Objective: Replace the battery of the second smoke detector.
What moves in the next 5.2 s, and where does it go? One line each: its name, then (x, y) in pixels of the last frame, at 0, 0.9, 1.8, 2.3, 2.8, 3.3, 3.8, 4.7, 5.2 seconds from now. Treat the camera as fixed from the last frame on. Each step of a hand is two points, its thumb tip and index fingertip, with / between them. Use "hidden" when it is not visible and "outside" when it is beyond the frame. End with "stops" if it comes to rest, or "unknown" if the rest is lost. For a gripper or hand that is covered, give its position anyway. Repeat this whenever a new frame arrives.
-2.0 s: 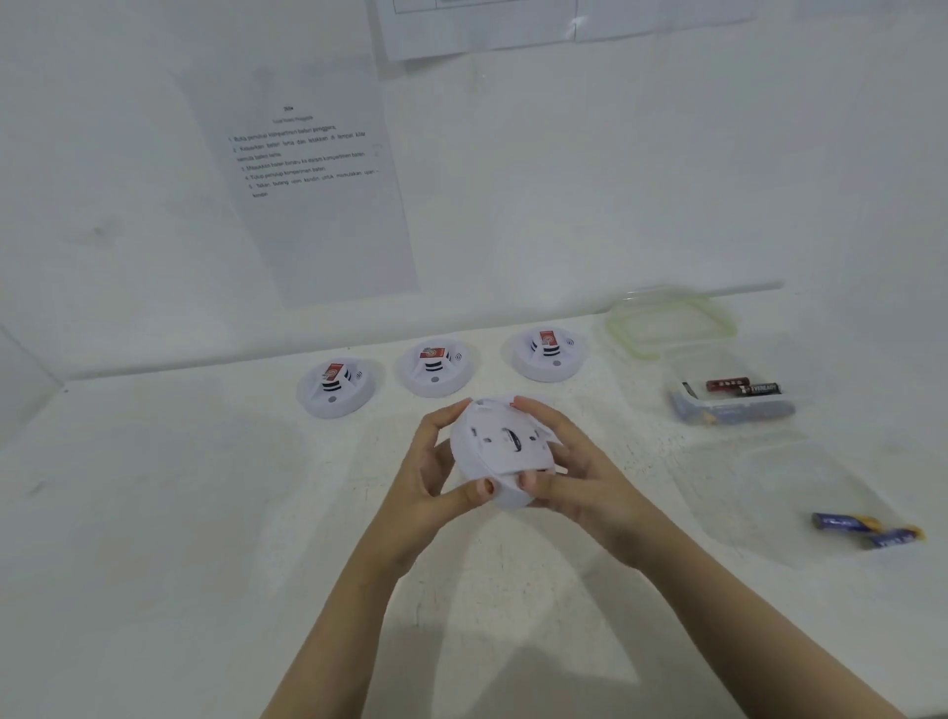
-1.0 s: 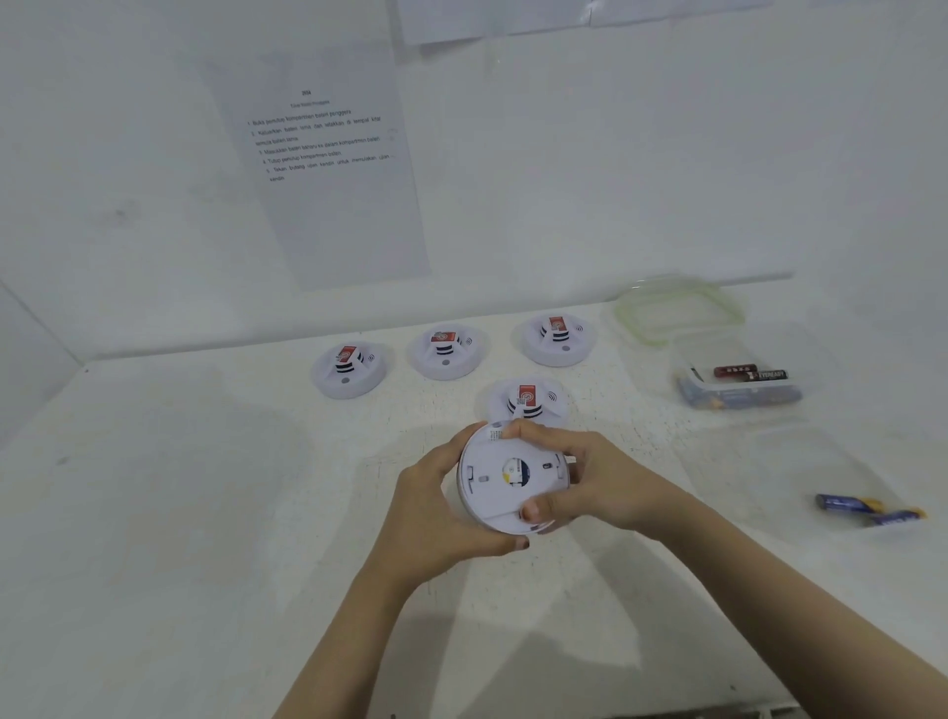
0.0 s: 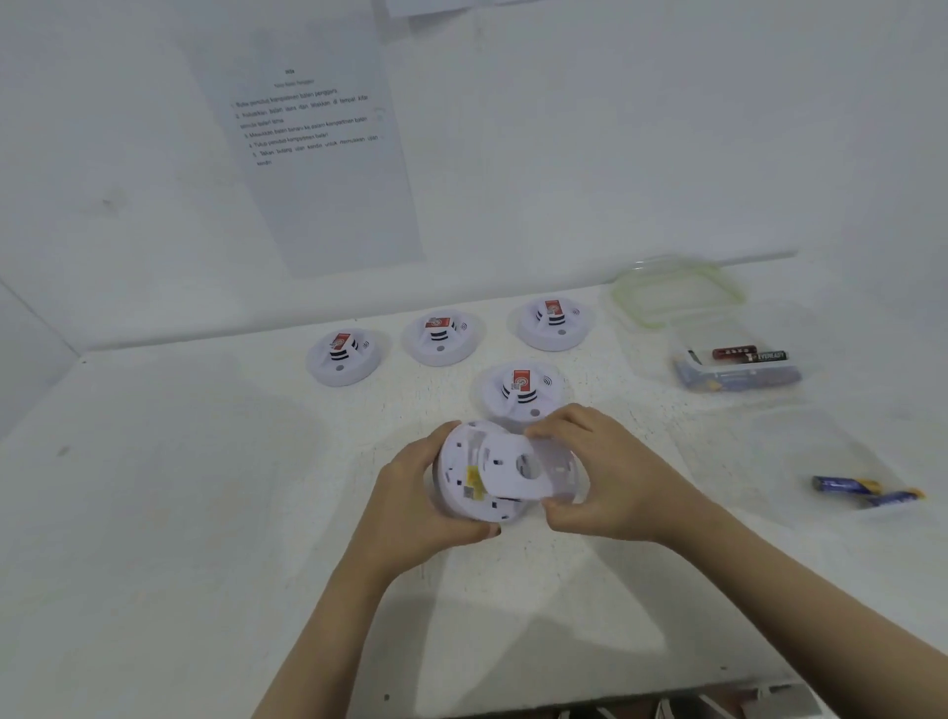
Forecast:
white round smoke detector: (483, 471) (580, 422) (749, 384) (798, 393) (814, 393) (797, 389) (786, 380) (721, 354) (726, 346)
white detector back plate: (527, 467) (566, 502) stops
black and silver AA battery: hidden (609, 420) (787, 401) (858, 448) stops
blue and red AA battery: hidden (596, 421) (747, 389) (790, 399) (785, 404) (787, 410) (816, 397) (800, 482) (800, 482)
black Eveready AA battery: (766, 356) (766, 356) (766, 356) (766, 356) (766, 356) (766, 356) (766, 356) (753, 355) (771, 315)
left hand: (500, 530)/(484, 430) (614, 479)/(555, 370) (781, 438)/(717, 331) (830, 440)/(771, 335) (853, 440)/(790, 335) (844, 440)/(771, 338) (824, 438)/(764, 337) (762, 398)/(697, 314) (769, 388)/(700, 305)
right hand: (545, 505)/(524, 442) (616, 412)/(613, 392) (828, 376)/(839, 364) (843, 413)/(815, 331) (834, 423)/(804, 358) (844, 419)/(786, 377) (887, 392)/(832, 380) (773, 334)/(751, 338) (785, 316)/(786, 299)

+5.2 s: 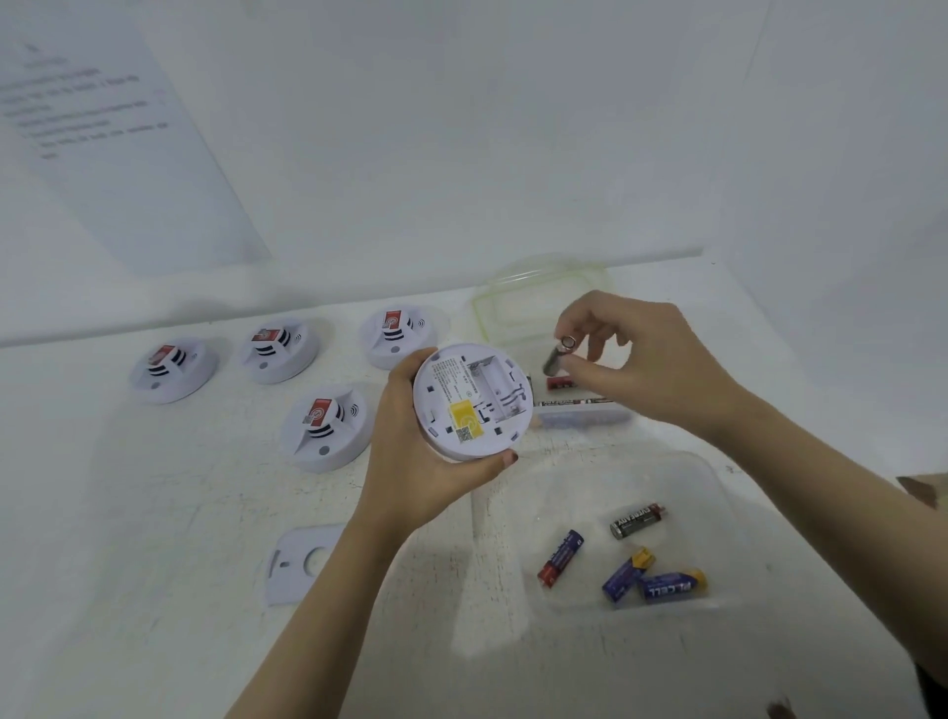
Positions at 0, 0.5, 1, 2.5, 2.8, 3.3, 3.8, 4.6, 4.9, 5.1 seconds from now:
white round smoke detector: (472, 402) (495, 421) (495, 439) (450, 425) (449, 434) (424, 485) (312, 506) (166, 548) (159, 546) (138, 546)
white detector back plate: (307, 563) (307, 563) (307, 563) (307, 563) (307, 563) (307, 563) (309, 563) (312, 563) (271, 553) (183, 547)
black Eveready AA battery: (558, 356) (528, 401) (531, 420) (477, 390) (478, 400) (458, 454) (350, 473) (207, 531) (198, 535) hidden
black Eveready AA battery: hidden hidden hidden (487, 406) (474, 426) (442, 465) (328, 486) (180, 540) (173, 542) hidden
left hand: (515, 455)/(449, 350) (539, 481)/(482, 359) (546, 499)/(509, 395) (499, 473)/(422, 369) (502, 481)/(422, 381) (477, 536)/(380, 416) (356, 559)/(269, 438) (180, 616)/(160, 483) (170, 616)/(157, 490) (142, 615)/(144, 487)
right hand: (565, 361)/(559, 343) (536, 386)/(515, 366) (540, 406)/(516, 397) (490, 415)/(483, 394) (495, 450)/(476, 432) (456, 485)/(432, 399) (336, 515)/(312, 436) (258, 612)/(265, 516) (187, 603)/(241, 496) (111, 594)/(147, 485)

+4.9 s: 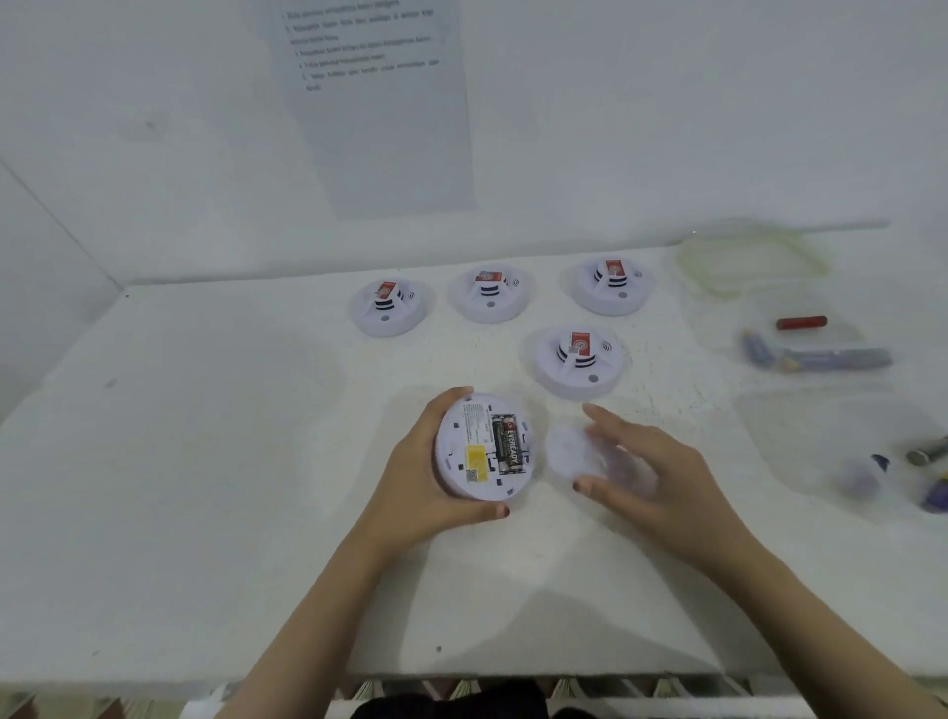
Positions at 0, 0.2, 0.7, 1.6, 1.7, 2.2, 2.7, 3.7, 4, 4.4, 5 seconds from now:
white round smoke detector: (486, 448) (476, 444) (470, 445) (471, 442) (470, 442) (472, 441) (469, 439) (478, 433) stops
white detector back plate: (597, 458) (514, 447) (472, 436) (477, 436) (475, 437) (476, 436) (475, 437) hidden hidden hidden hidden
left hand: (506, 510)/(476, 397) (497, 504)/(465, 394) (485, 501)/(458, 390) (484, 500)/(464, 394) (485, 500)/(465, 393) (487, 493)/(462, 395) (494, 495)/(465, 384) (480, 482)/(456, 388) stops
right hand: (572, 487)/(579, 402) (498, 476)/(508, 384) (464, 466)/(462, 375) (488, 464)/(480, 397) (486, 466)/(478, 400) (466, 463)/(488, 407) (436, 475)/(468, 363) (491, 479)/(490, 389) stops

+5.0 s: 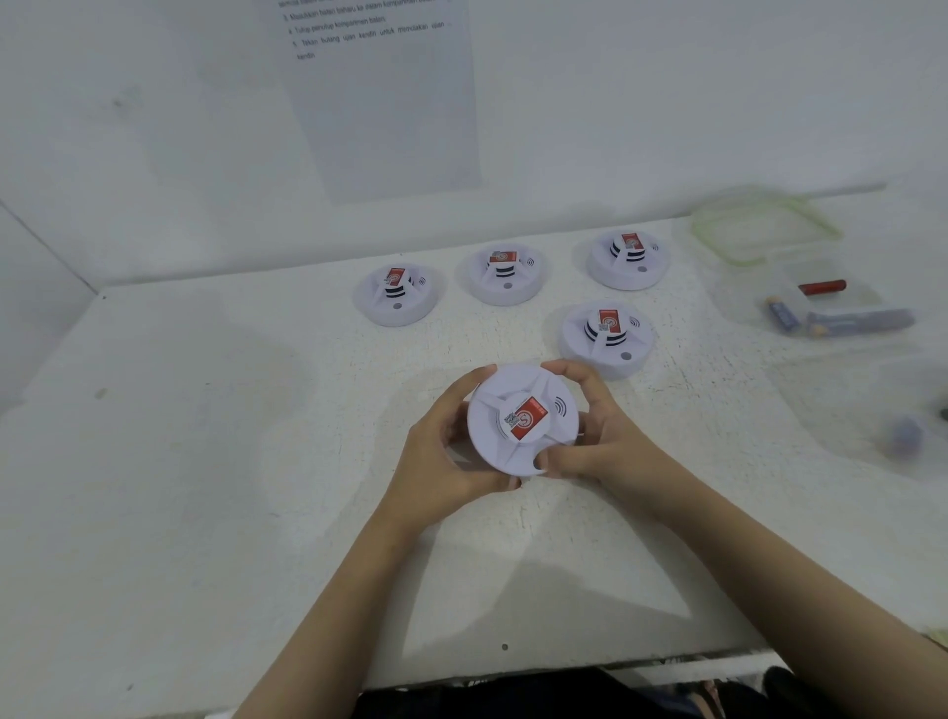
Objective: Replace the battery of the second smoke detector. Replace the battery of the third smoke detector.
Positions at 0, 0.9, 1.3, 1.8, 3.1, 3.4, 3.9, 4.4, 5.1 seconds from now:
white round smoke detector: (523, 420) (517, 419) (514, 419) (504, 420) (495, 420) (493, 418) (492, 405) (460, 347) (461, 336)
left hand: (529, 474)/(496, 371) (504, 466)/(480, 377) (493, 467)/(478, 373) (487, 468)/(475, 371) (507, 472)/(464, 387) (509, 468)/(465, 385) (510, 462)/(466, 383) (487, 398)/(459, 348) (430, 319)/(386, 262)
right hand: (539, 467)/(535, 374) (548, 433)/(539, 370) (544, 439)/(542, 369) (541, 443)/(542, 377) (525, 463)/(532, 377) (522, 464)/(533, 388) (510, 458)/(532, 376) (479, 398)/(497, 337) (488, 389)/(504, 326)

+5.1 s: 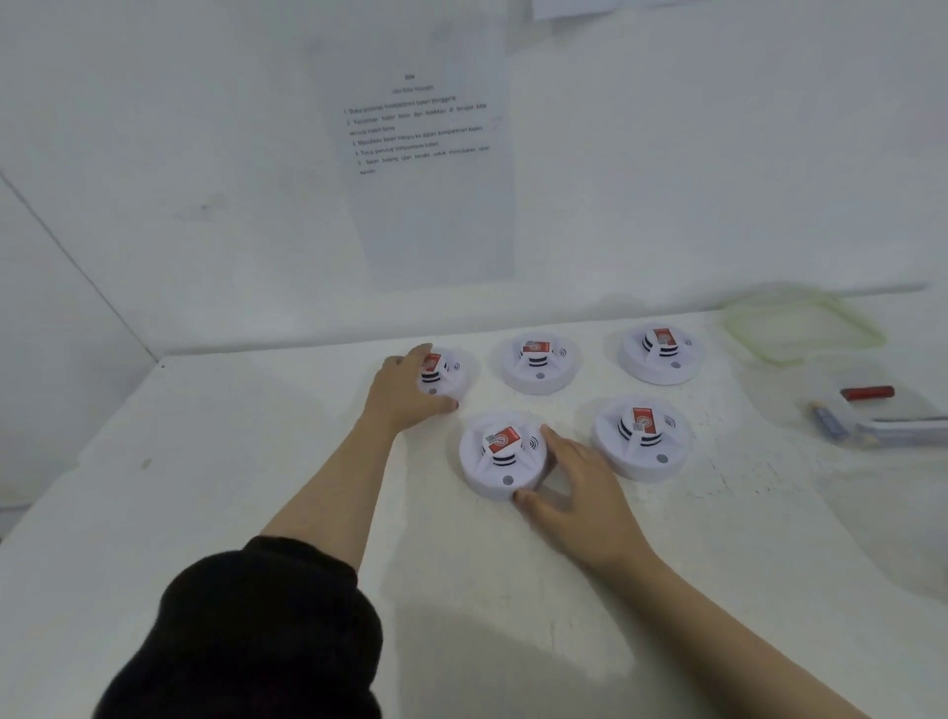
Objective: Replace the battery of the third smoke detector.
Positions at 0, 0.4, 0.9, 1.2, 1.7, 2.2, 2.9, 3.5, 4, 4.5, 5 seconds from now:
white round smoke detector: (438, 375) (414, 379) (471, 433) (498, 456) (512, 491) (511, 513) (510, 538) (472, 511) (526, 503) (620, 492) (772, 467)
white detector back plate: hidden hidden (480, 416) (503, 434) (515, 468) (516, 491) (524, 517) (574, 534) (594, 577) stops
red AA battery: hidden hidden hidden hidden hidden hidden hidden (504, 499) (555, 488) (634, 481) (756, 468)
red AA battery: hidden hidden hidden hidden hidden hidden hidden (491, 499) (542, 492) (628, 484) (759, 467)
left hand: (463, 406)/(423, 347) (436, 402)/(409, 344) (484, 483)/(456, 399) (490, 499)/(474, 408) (530, 550)/(484, 414) (518, 573)/(500, 439) (515, 603)/(516, 457) (497, 573)/(469, 445) (552, 574)/(501, 442) (637, 564)/(584, 420) (769, 547)/(710, 397)
right hand: (519, 486)/(537, 421) (512, 489)/(535, 421) (546, 439)/(545, 401) (548, 454)/(535, 391) (506, 528)/(500, 427) (519, 548)/(489, 455) (528, 572)/(513, 479) (593, 585)/(567, 506) (579, 494)/(568, 469) (641, 479)/(638, 459) (760, 461)/(771, 439)

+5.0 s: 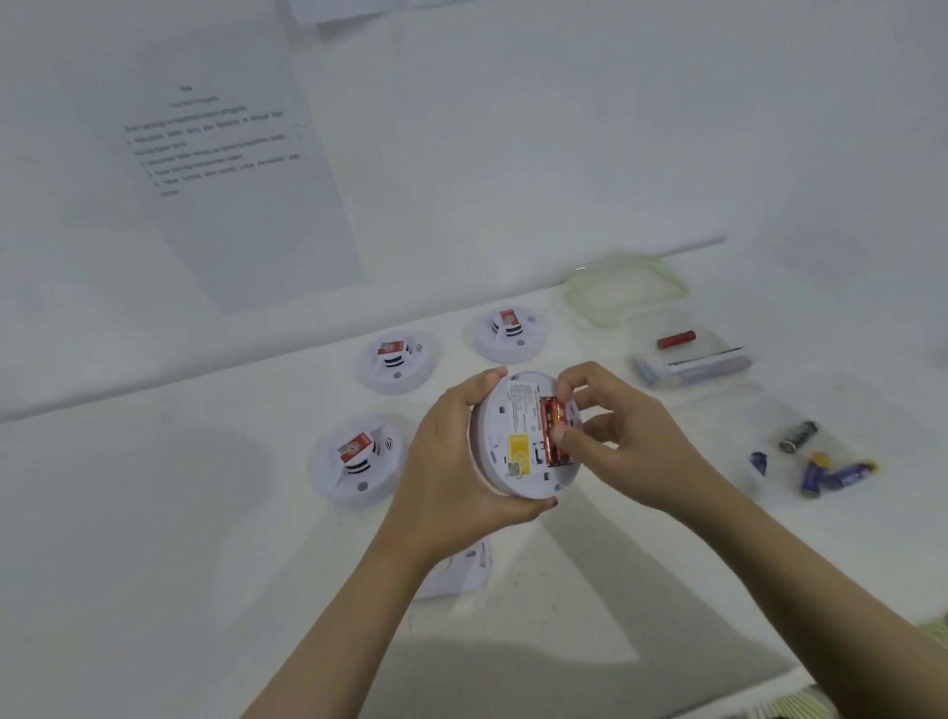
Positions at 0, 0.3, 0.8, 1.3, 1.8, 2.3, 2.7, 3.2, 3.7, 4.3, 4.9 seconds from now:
white round smoke detector: (527, 434) (585, 412) (672, 374) (728, 374) (732, 375) (726, 361) (756, 366) (753, 366) (749, 361) (711, 351) (673, 328)
red AA battery: (558, 430) (610, 411) (695, 364) (739, 366) (766, 364) (799, 426) (805, 451) stops
red AA battery: (547, 431) (605, 409) (693, 359) (747, 357) (750, 360) (744, 358) (780, 368) (763, 379) (772, 369) (811, 435) (840, 433)
left hand: (560, 500)/(503, 376) (622, 479)/(567, 352) (704, 438)/(656, 313) (763, 438)/(715, 312) (769, 435)/(708, 320) (757, 421)/(712, 309) (777, 427)/(751, 314) (769, 428)/(753, 318) (777, 416)/(742, 314) (746, 399)/(691, 306) (713, 363)/(647, 291)
right hand: (554, 424)/(556, 404) (607, 404)/(609, 381) (688, 377)/(696, 341) (728, 375)/(747, 344) (747, 373)/(791, 350) (796, 399)/(802, 374) (782, 394)/(781, 307) (784, 403)/(743, 354) (782, 391)/(744, 345) (815, 412)/(781, 401) (708, 323)/(677, 319)

